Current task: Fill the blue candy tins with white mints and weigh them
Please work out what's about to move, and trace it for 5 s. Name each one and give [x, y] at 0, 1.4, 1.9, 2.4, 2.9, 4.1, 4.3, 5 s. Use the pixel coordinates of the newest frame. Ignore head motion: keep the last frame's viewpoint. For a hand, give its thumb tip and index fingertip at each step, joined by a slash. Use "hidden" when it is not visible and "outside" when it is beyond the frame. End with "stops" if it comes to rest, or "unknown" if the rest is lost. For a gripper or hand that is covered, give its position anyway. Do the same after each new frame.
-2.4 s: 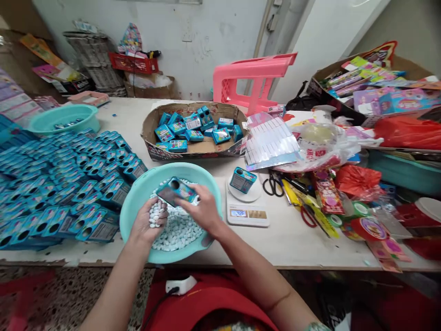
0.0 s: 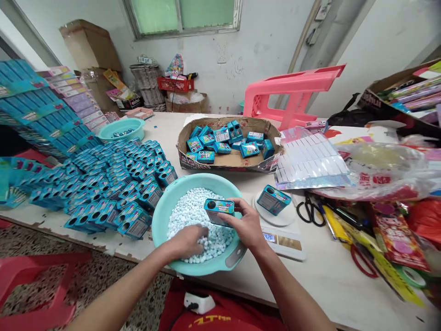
blue candy tin: [219, 211] [209, 214] [208, 214] [207, 216] [279, 267] [266, 268] stops
blue candy tin: [274, 200] [274, 200] [274, 200] [274, 200] [274, 200] [217, 199] [217, 201] [282, 200]
left hand: [201, 247]/[207, 240] [194, 183]/[193, 191] [195, 181]/[199, 190] [193, 186]/[193, 191] [211, 241]/[209, 239] [200, 160]/[202, 176] [196, 161]/[200, 178] [204, 217]/[202, 212]
right hand: [220, 214]/[224, 203] [203, 222]/[208, 208] [203, 219]/[208, 208] [211, 222]/[216, 208] [285, 277]/[289, 259] [220, 209]/[221, 196] [219, 210]/[219, 197] [285, 204]/[290, 197]

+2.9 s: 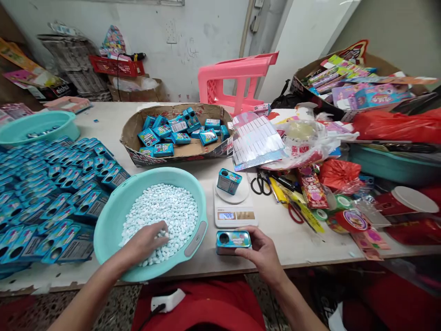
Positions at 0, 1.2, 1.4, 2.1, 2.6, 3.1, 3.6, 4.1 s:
blue candy tin: [233, 241] [224, 245] stops
blue candy tin: [229, 181] [168, 194] [168, 196] [234, 181] [235, 183] [235, 183] [221, 180] [181, 194]
left hand: [168, 238]/[167, 236] [126, 155]/[137, 173] [122, 157]/[135, 175] [157, 216]/[157, 211] [162, 228]/[161, 223] [158, 229]/[159, 225] [154, 203]/[163, 203] [156, 191]/[163, 195]
right hand: [234, 249]/[238, 232] [168, 204]/[168, 191] [167, 205]/[167, 191] [234, 184]/[239, 177] [271, 185]/[267, 184] [257, 185]/[257, 182] [215, 185]/[220, 174] [189, 192]/[176, 187]

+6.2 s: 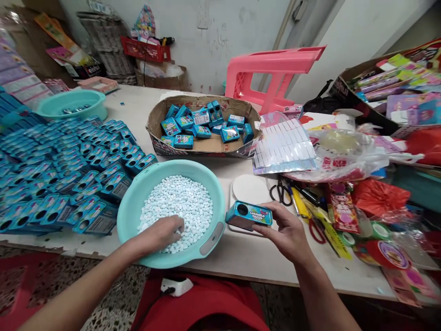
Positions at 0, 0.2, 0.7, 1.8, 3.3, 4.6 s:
blue candy tin: [249, 216] [238, 200] [182, 208] [191, 205] [256, 186] [228, 187]
left hand: [180, 235]/[182, 236] [176, 225]/[176, 225] [154, 172]/[160, 187] [165, 197]/[164, 206] [176, 221]/[174, 213] [168, 211]/[170, 211]
right hand: [253, 224]/[257, 210] [241, 209]/[245, 195] [179, 215]/[182, 203] [193, 212]/[193, 201] [290, 198]/[292, 193] [230, 194]/[235, 184]

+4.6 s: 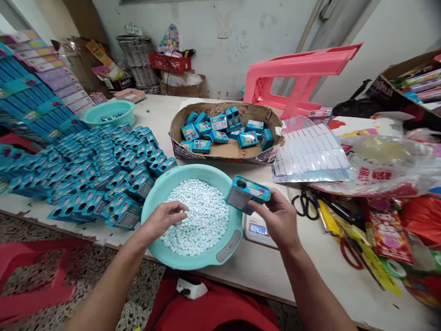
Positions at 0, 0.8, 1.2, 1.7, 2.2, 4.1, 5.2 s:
blue candy tin: [248, 195] [203, 210] [198, 219] [202, 216] [64, 248] hidden hidden
blue candy tin: [248, 140] [248, 140] [248, 140] [248, 140] [248, 140] [235, 159] [241, 179]
left hand: [187, 213]/[189, 214] [186, 204]/[190, 202] [185, 212]/[197, 209] [185, 226]/[192, 203] [67, 249]/[50, 246] [180, 228]/[181, 215] [196, 235]/[197, 232]
right hand: [251, 202]/[255, 192] [207, 218]/[208, 206] [201, 224]/[201, 213] [199, 229]/[201, 214] [206, 223]/[210, 211] [231, 170]/[235, 147] [247, 197]/[250, 186]

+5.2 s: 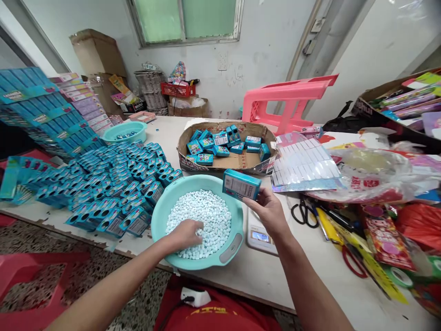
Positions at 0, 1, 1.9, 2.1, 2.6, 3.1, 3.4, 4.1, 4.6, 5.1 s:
blue candy tin: [241, 186] [207, 216] [214, 213] [216, 210] [215, 212] [208, 217] stops
left hand: [201, 238]/[203, 235] [191, 187]/[192, 199] [194, 199]/[192, 199] [203, 233]/[195, 220] [201, 231]/[203, 226] [191, 189]/[189, 194] [193, 187]/[192, 195] [199, 185]/[198, 192] [202, 188]/[203, 194] [201, 187]/[201, 195]
right hand: [245, 199]/[248, 190] [203, 221]/[206, 210] [211, 218]/[215, 206] [215, 214]/[220, 202] [214, 216]/[217, 206] [202, 223]/[206, 211] [203, 219]/[207, 208] [204, 218]/[208, 207] [205, 217]/[208, 206] [209, 218]/[214, 206]

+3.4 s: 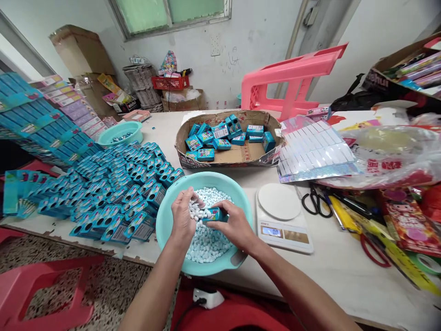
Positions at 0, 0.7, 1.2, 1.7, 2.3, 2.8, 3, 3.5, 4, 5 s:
blue candy tin: [214, 215] [213, 217] [215, 215] [215, 217] [220, 215] [277, 195] [286, 193] [285, 195] [285, 195] [216, 215]
left hand: [194, 190]/[194, 198] [201, 188]/[201, 195] [204, 191]/[206, 197] [203, 190]/[204, 199] [221, 206]/[219, 210] [205, 232]/[204, 224] [207, 236]/[207, 227] [209, 234]/[209, 225] [212, 251]/[213, 250] [189, 181]/[196, 197]
right hand: [209, 223]/[212, 211] [210, 222]/[213, 209] [211, 222]/[213, 209] [215, 222]/[219, 209] [218, 222]/[222, 208] [279, 199]/[287, 189] [289, 194]/[296, 187] [326, 213]/[329, 210] [316, 212]/[320, 209] [212, 223]/[215, 209]

